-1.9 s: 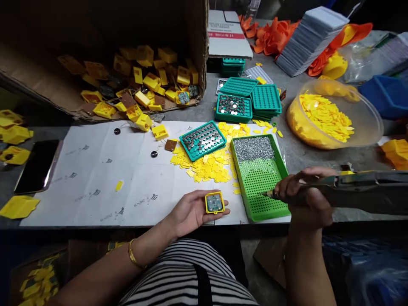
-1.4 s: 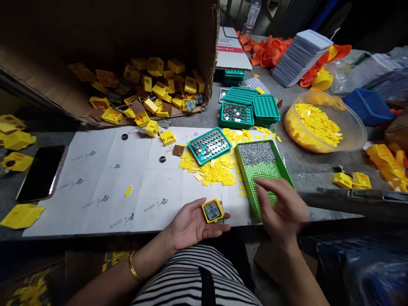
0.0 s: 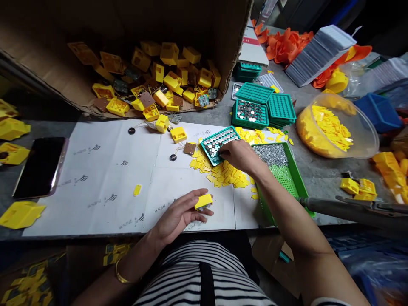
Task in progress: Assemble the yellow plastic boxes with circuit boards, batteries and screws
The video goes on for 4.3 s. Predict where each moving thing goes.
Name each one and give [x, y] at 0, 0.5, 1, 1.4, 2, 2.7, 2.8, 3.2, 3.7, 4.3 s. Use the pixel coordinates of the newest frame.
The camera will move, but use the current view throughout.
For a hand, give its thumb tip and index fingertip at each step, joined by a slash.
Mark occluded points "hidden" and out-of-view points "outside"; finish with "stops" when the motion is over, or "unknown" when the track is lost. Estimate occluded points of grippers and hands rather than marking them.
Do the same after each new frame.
yellow plastic box: [204, 201] [201, 187] [199, 187] [205, 197] [198, 194] [201, 192] [199, 190] [197, 188] [197, 186] [200, 191]
silver button battery: hidden [220, 162] [210, 186] [207, 188] [205, 192] [205, 190] [203, 186] [200, 185] hidden hidden
left hand: [200, 197]/[208, 189] [197, 186]/[201, 177] [209, 196]/[196, 170] [211, 202]/[208, 187] [211, 202]/[199, 184] [210, 201]/[199, 183] [209, 198]/[198, 179] [199, 184]/[197, 176] [202, 186]/[198, 174] [203, 190]/[201, 181]
right hand: [225, 154]/[220, 155] [221, 165]/[218, 164] [212, 190]/[209, 187] [211, 189]/[207, 187] [207, 189]/[206, 189] [214, 171]/[213, 170] [218, 156]/[213, 154] [213, 153]/[210, 154] [205, 184]/[205, 185] [205, 187]/[204, 182]

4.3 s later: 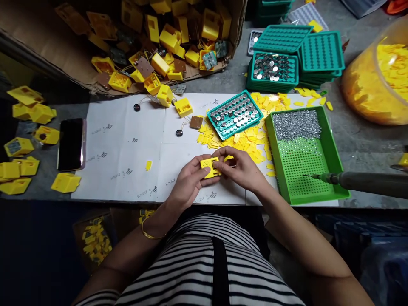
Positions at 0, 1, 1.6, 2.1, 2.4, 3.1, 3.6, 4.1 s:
yellow plastic box: [210, 167] [216, 186] [221, 180] [224, 183] [223, 186] [243, 191] [256, 194] [255, 192]
electric screwdriver: [371, 183] [371, 183] [371, 183] [371, 183] [371, 183] outside outside outside
yellow battery cover: hidden hidden [235, 170] [225, 175] [222, 182] [243, 186] [256, 188] [255, 186]
left hand: [212, 166]/[210, 157] [218, 184]/[212, 173] [215, 172]/[219, 167] [220, 173]/[226, 167] [223, 173]/[227, 171] [249, 181]/[247, 181] [265, 187]/[261, 187] [262, 184]/[260, 185]
right hand: [215, 162]/[214, 158] [241, 160]/[235, 157] [237, 169]/[237, 165] [229, 176]/[228, 176] [230, 185]/[223, 178] [390, 179]/[399, 155] [380, 139]/[375, 129] [381, 138]/[369, 133]

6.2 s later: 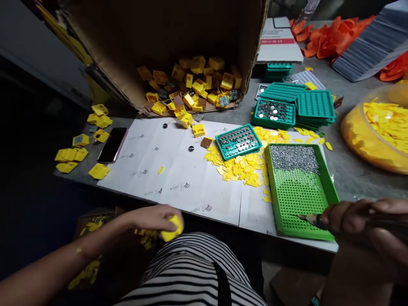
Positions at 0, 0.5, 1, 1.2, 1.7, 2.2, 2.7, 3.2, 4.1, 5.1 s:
yellow plastic box: [198, 130] [198, 130] [185, 135] [162, 166] [156, 172] [169, 183] [178, 183] [183, 185] [197, 189] [196, 197]
electric screwdriver: hidden [369, 227] [352, 223] stops
brown-backed circuit board: [206, 143] [206, 143] [200, 143] [179, 161] [171, 164] [176, 171] [179, 171] [188, 171] [206, 182] [217, 188]
small round black buzzer: [191, 149] [191, 149] [190, 151] [187, 156] [188, 164] [195, 176] [198, 178] [200, 176] [203, 195] hidden
left hand: [180, 229]/[183, 229] [195, 136]/[199, 126] [187, 145]/[184, 131] [166, 173]/[162, 157] [161, 178]/[160, 164] [174, 190]/[170, 171] [175, 180]/[176, 174] [180, 186]/[185, 181] [196, 189]/[201, 176] [203, 197]/[200, 186]

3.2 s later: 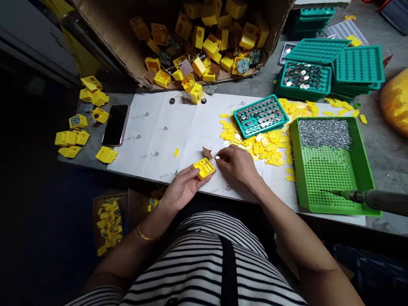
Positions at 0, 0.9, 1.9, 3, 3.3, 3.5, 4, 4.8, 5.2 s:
yellow plastic box: [204, 168] [221, 172] [221, 180] [226, 178] [224, 181] stops
brown-backed circuit board: [207, 153] [229, 164] [241, 170] [227, 192] [227, 195] [225, 196] [224, 197] [224, 198] [221, 201]
small round black buzzer: [217, 157] [224, 177] hidden [229, 181] [229, 185] [229, 187] stops
left hand: [201, 169]/[205, 163] [220, 172]/[223, 158] [228, 180]/[222, 168] [221, 171]/[224, 168] [228, 183]/[224, 172] [228, 187]/[225, 174] [229, 186]/[226, 176] [224, 186]/[227, 175] [230, 187]/[226, 176]
right hand: [220, 158]/[218, 157] [226, 177]/[225, 177] [235, 174]/[234, 163] [236, 190]/[229, 187] [236, 196]/[226, 189] [235, 197]/[225, 192] [235, 202]/[225, 195] [236, 202]/[228, 198] [232, 205]/[222, 202]

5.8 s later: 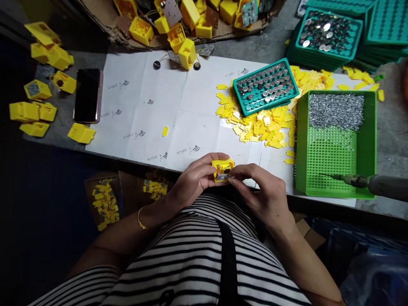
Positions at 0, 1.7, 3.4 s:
yellow plastic box: [222, 169] [252, 173] [277, 178]
electric screwdriver: [386, 187] outside outside
brown-backed circuit board: [223, 177] [253, 173] [277, 178]
left hand: [218, 167]/[227, 158] [256, 171]/[255, 162] [285, 176]/[283, 169]
right hand: [233, 180]/[228, 172] outside outside

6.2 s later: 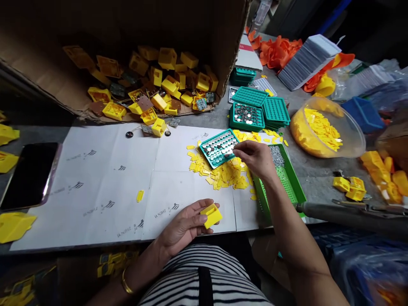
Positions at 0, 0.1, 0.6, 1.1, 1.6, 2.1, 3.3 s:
yellow plastic box: [211, 216] [212, 216] [209, 211] [194, 192] stops
left hand: [209, 216]/[213, 203] [210, 217]/[213, 204] [209, 215]/[210, 200] [202, 200]/[194, 176] [208, 195]/[196, 175] [209, 196]/[198, 176] [197, 187]/[198, 179]
right hand: [231, 150]/[230, 150] [231, 153]/[230, 153] [227, 157]/[225, 155] [227, 159]/[225, 158] [204, 190]/[203, 190] [208, 187]/[205, 189] [202, 188]/[200, 188]

